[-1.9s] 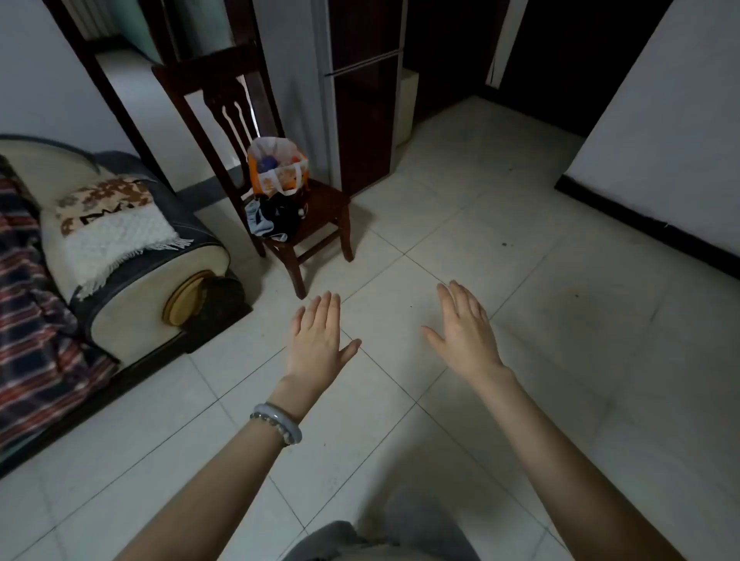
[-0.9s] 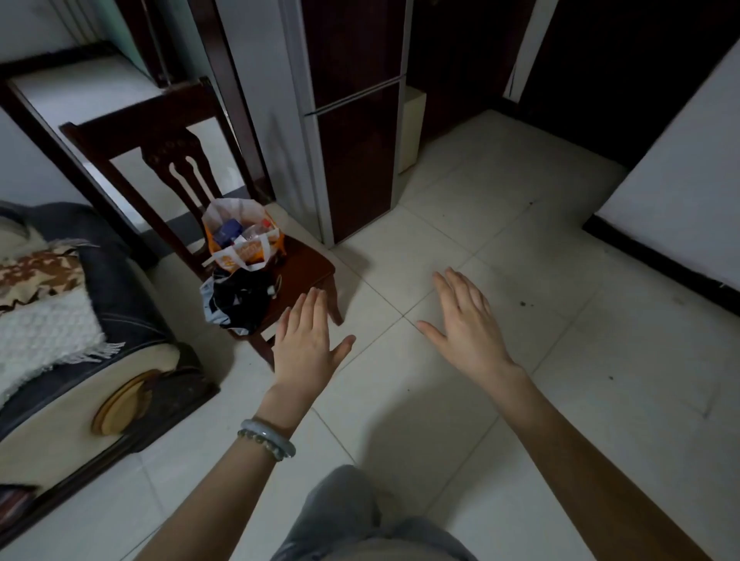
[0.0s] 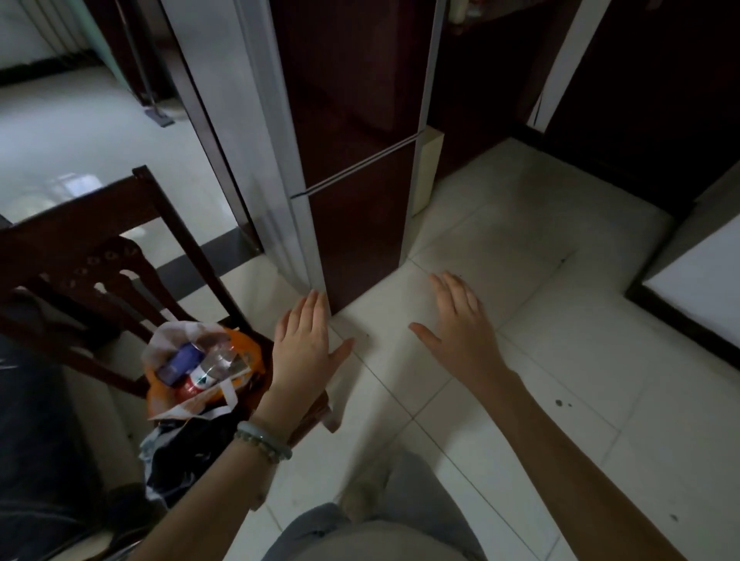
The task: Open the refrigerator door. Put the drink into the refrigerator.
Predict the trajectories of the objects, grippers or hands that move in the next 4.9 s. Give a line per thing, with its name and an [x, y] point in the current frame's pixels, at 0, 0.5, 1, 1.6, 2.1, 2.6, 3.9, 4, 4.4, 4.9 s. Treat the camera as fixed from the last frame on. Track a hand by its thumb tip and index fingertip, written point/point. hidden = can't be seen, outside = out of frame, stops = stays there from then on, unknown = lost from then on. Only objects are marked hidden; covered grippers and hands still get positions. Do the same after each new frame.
dark red upper refrigerator door: [356, 81] [356, 81] [356, 81] [356, 81] outside outside [504, 2] outside outside outside
left hand: [354, 333]/[320, 289] [356, 217]/[320, 188] [327, 132]/[283, 104] [264, 2]/outside [271, 6]/outside [313, 33]/[278, 3] [572, 66]/[563, 17] [565, 55]/[550, 8] [549, 37]/outside [583, 17]/outside
right hand: [413, 329]/[438, 282] [396, 205]/[404, 178] [352, 125]/[351, 85] outside [290, 24]/outside [324, 37]/outside [619, 65]/outside [616, 59]/outside [571, 51]/outside [607, 37]/outside

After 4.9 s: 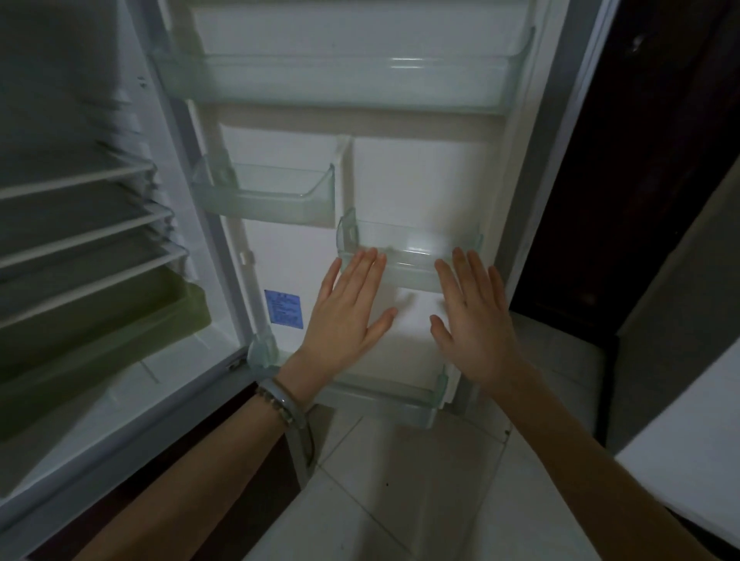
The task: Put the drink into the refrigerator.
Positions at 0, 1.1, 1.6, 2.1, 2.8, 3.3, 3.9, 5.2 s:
left hand: [392, 302]/[378, 254] [423, 260]/[408, 218] [421, 259]/[407, 215] [256, 400]/[221, 353] unknown
right hand: [436, 320]/[442, 264] [447, 261]/[456, 210] [445, 257]/[454, 207] [292, 369]/[265, 322] outside unknown

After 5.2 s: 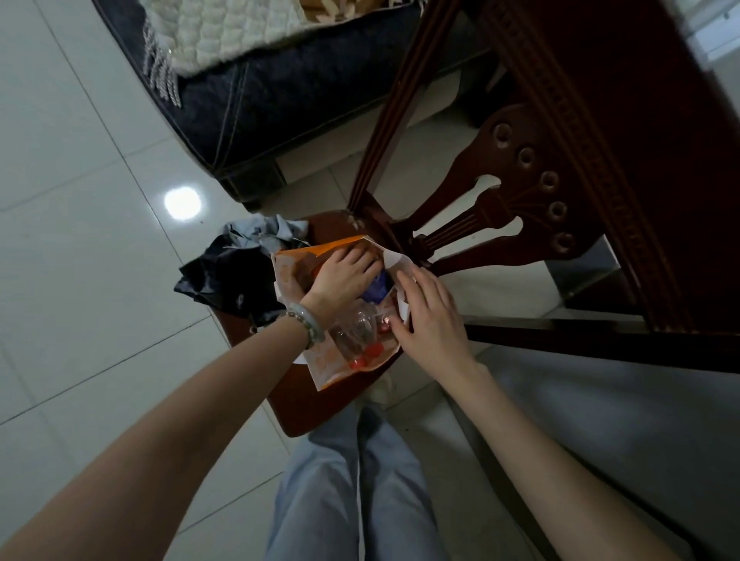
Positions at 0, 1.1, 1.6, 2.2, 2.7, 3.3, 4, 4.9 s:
blue drink can: [376, 286] [406, 309] [426, 311] [474, 358] outside outside outside outside
red-capped water bottle: [354, 327] [354, 327] [354, 316] [365, 328] outside outside outside outside
left hand: [361, 287]/[375, 259] [331, 342]/[347, 293] [350, 318]/[378, 297] [378, 364]/[374, 288] outside outside outside outside
right hand: [392, 317]/[403, 273] [412, 341]/[436, 288] [431, 345]/[452, 287] [454, 403]/[516, 340] outside outside outside outside

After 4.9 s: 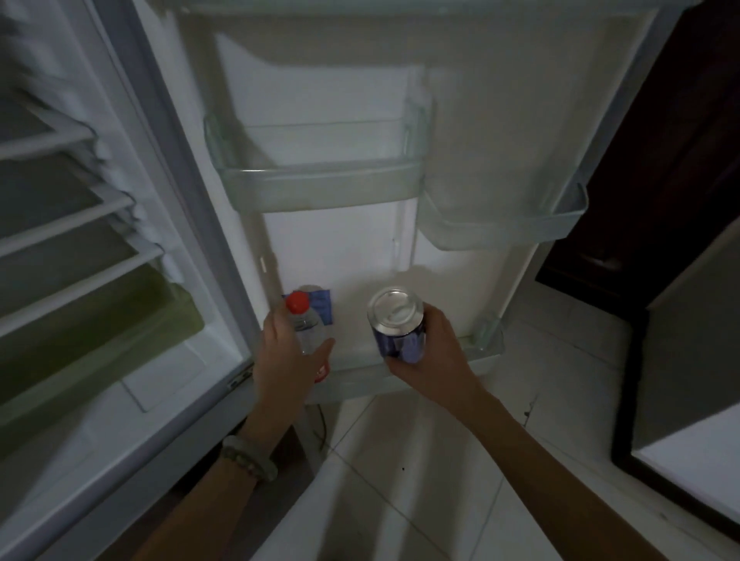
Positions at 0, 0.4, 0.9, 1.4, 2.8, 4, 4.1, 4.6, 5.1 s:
blue drink can: [398, 327] [447, 229] [450, 173] stops
left hand: [337, 340]/[292, 305] [384, 326]/[337, 276] [387, 334]/[349, 280] [369, 348]/[331, 301] unknown
right hand: [385, 358]/[401, 314] [440, 287]/[461, 233] [442, 217]/[461, 155] [466, 212]/[516, 123] unknown

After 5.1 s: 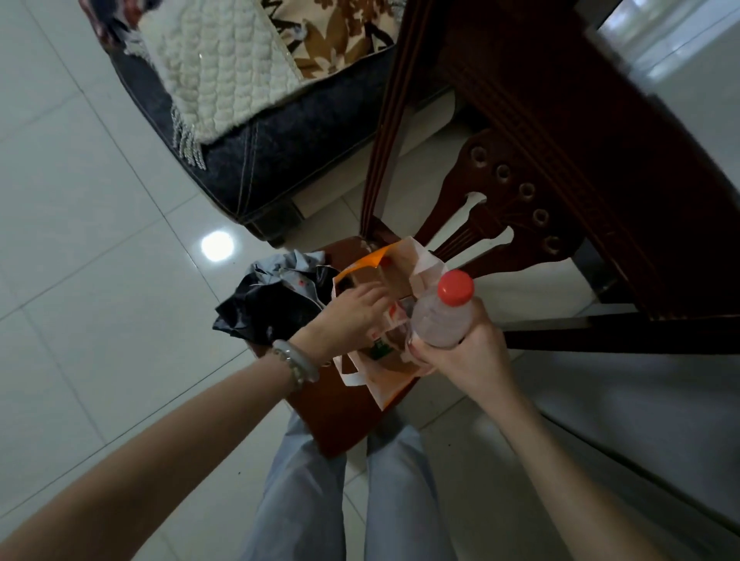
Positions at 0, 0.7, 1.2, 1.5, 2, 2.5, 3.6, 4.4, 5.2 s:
red-capped water bottle: [438, 322] [462, 323] [477, 337] [483, 427] outside hidden outside hidden hidden
white-capped clear water bottle: hidden [406, 325] [381, 342] [369, 482] outside hidden hidden hidden hidden
left hand: [375, 331]/[397, 294] [406, 324]/[416, 307] [389, 354]/[371, 298] [394, 507]/[365, 390] outside unknown
right hand: [412, 345]/[442, 309] [443, 345]/[467, 307] [459, 377]/[490, 332] [446, 505]/[498, 442] outside unknown

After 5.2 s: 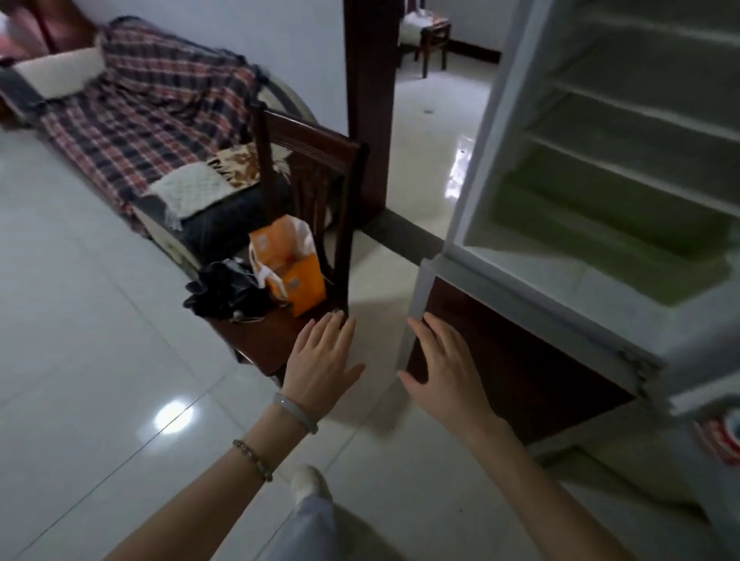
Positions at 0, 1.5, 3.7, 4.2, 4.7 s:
green-capped water bottle: [288, 284] [288, 284] [304, 217] [299, 205] [283, 184]
red-capped water bottle: [297, 267] [297, 267] hidden [281, 240] [250, 191]
left hand: [359, 374]/[346, 325] [261, 243]/[253, 229] unknown
right hand: [400, 376]/[413, 318] [274, 244]/[280, 236] [289, 217]/[303, 206] [285, 208]/[299, 194] [266, 191]/[289, 174]

